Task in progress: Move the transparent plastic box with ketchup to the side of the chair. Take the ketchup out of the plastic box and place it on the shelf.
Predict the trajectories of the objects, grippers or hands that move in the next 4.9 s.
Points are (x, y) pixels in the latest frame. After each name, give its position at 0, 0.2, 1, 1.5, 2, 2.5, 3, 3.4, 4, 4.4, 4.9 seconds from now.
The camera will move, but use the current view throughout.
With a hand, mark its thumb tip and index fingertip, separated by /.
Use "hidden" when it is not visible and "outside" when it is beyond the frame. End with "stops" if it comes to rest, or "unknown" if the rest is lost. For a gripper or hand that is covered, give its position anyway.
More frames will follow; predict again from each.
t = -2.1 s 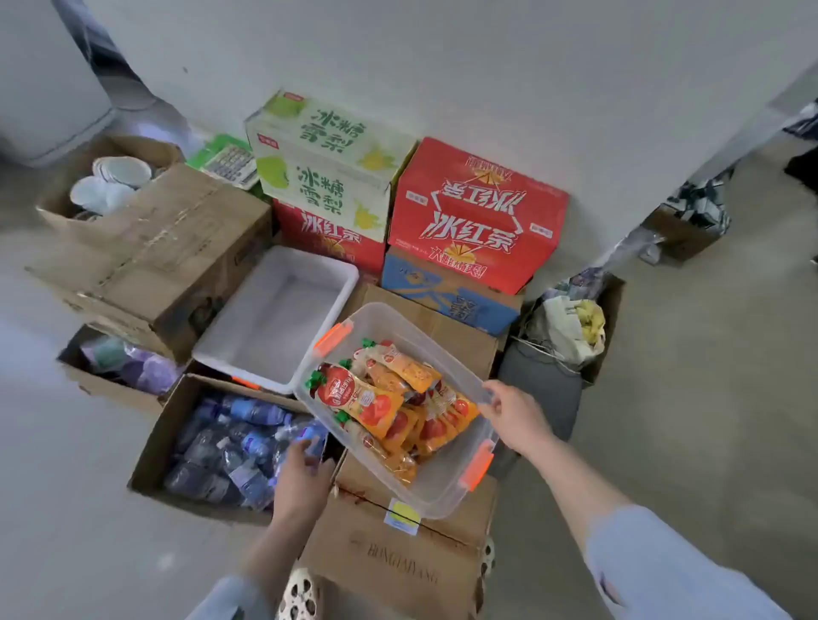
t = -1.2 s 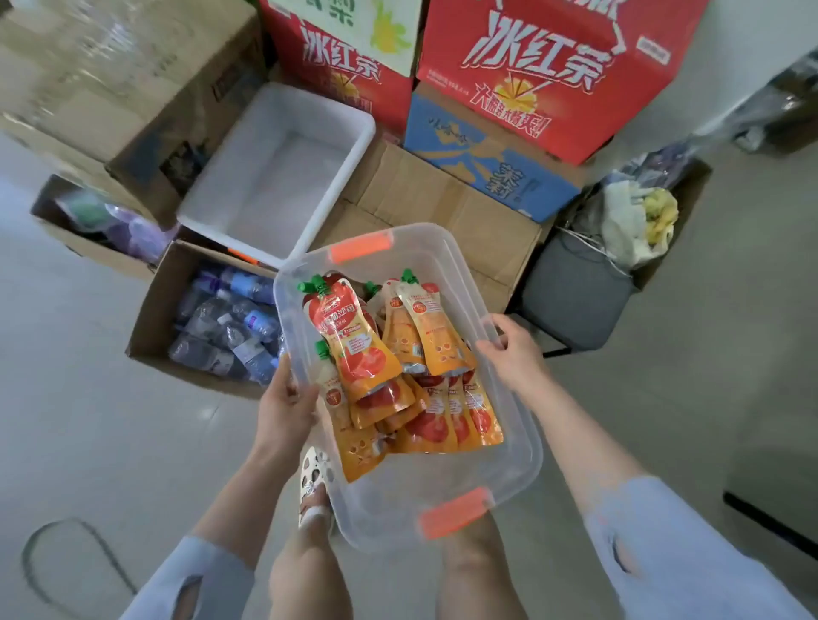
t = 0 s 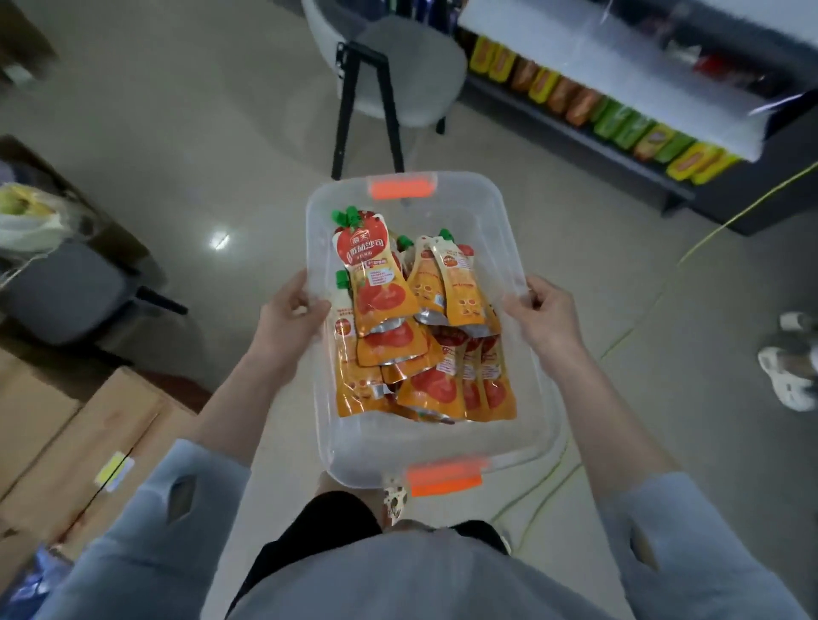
transparent plastic box with orange latches: (431, 332) (512, 274) (608, 8) outside outside outside stops
red and orange ketchup pouch with green cap: (458, 281) (458, 281) (458, 281) (458, 281) (458, 281) outside outside outside outside outside outside
red and orange ketchup pouch with green cap: (374, 272) (374, 272) (374, 272) (374, 272) (374, 272) (374, 272) outside outside outside outside outside
left hand: (327, 300)/(320, 269) (426, 224)/(422, 197) outside outside outside (400, 8)/(375, 6) outside/(364, 3) outside outside outside outside
right hand: (504, 296)/(510, 294) (589, 242)/(589, 249) outside outside outside outside outside outside outside outside outside

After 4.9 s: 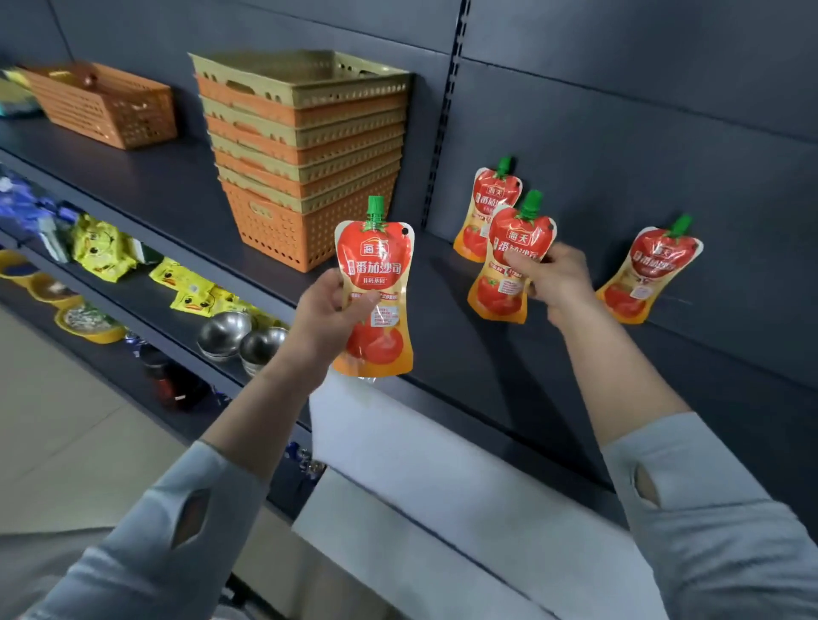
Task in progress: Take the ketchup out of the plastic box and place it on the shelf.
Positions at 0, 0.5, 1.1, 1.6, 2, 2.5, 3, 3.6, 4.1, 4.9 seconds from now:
red and orange ketchup pouch with green cap: (509, 265) (481, 224) (485, 196) stops
red and orange ketchup pouch with green cap: (373, 297) (388, 264) (440, 261) (475, 241) (475, 228) (474, 228) (478, 206) stops
left hand: (379, 294)/(368, 281) (391, 259)/(383, 248) (441, 263)/(434, 251) (452, 286)/(444, 259) (458, 291)/(451, 258) (454, 295)/(449, 259) (349, 340)/(357, 319) outside outside outside
right hand: (501, 252)/(511, 248) (476, 216)/(484, 217) (487, 203)/(488, 207) (492, 206)/(491, 210) (493, 194)/(492, 195) (489, 203)/(493, 198) (461, 297)/(465, 280) outside outside outside

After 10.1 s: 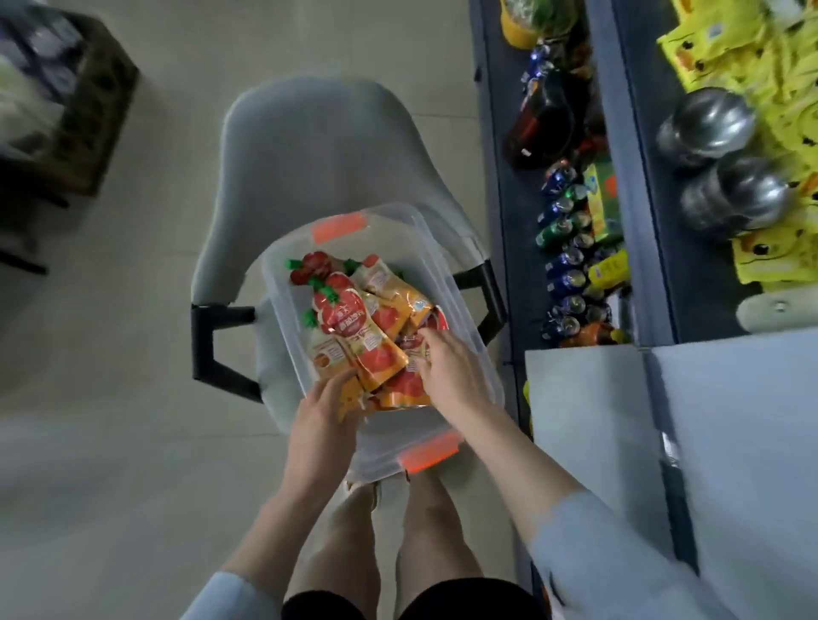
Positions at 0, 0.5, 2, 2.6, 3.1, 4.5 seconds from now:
red and orange ketchup pouch with green cap: (359, 335) (376, 315) (467, 351) outside hidden hidden
red and orange ketchup pouch with green cap: (332, 297) (332, 297) (383, 333) (776, 591) hidden hidden
left hand: (356, 407)/(354, 368) (351, 373)/(338, 335) (388, 317)/(376, 309) (705, 473)/(683, 433) unknown
right hand: (419, 352)/(420, 325) (377, 335)/(396, 297) (454, 335)/(463, 332) outside unknown

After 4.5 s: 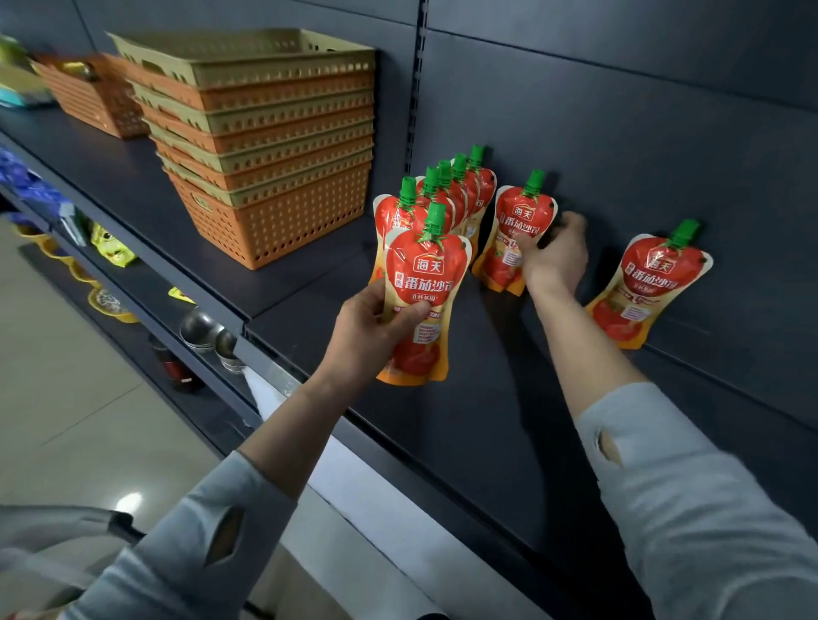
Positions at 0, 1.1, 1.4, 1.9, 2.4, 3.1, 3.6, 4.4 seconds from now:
red and orange ketchup pouch with green cap: (514, 239) (534, 200) stops
red and orange ketchup pouch with green cap: (419, 304) (507, 248) (508, 246) (504, 250) (515, 226) stops
left hand: (427, 304)/(420, 289) (500, 315)/(479, 271) (498, 311)/(477, 267) (493, 311)/(479, 269) (331, 398)/(343, 372) outside outside outside
right hand: (523, 231)/(553, 223) (532, 213)/(530, 225) (529, 213)/(537, 210) (533, 228)/(550, 210) (443, 374)/(445, 357) outside outside outside

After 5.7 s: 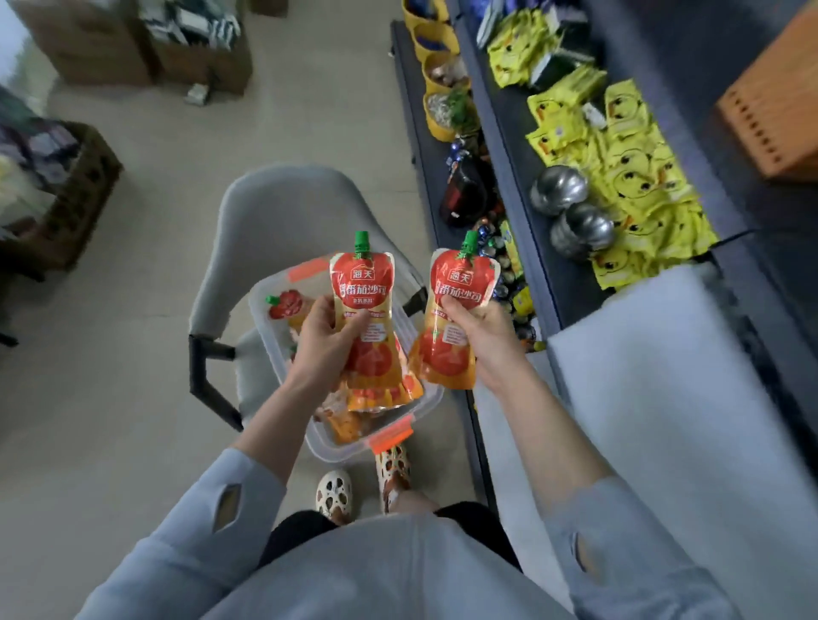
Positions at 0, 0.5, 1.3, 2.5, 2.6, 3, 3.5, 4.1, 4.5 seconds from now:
red and orange ketchup pouch with green cap: (366, 320) (570, 306) outside outside outside outside outside outside outside
red and orange ketchup pouch with green cap: (452, 317) (697, 389) outside outside outside outside outside hidden hidden
left hand: (368, 308)/(355, 299) (587, 312)/(582, 290) outside outside outside outside outside outside (531, 363)/(545, 342)
right hand: (441, 301)/(440, 308) (701, 349)/(699, 353) outside outside outside outside outside outside (673, 402)/(666, 383)

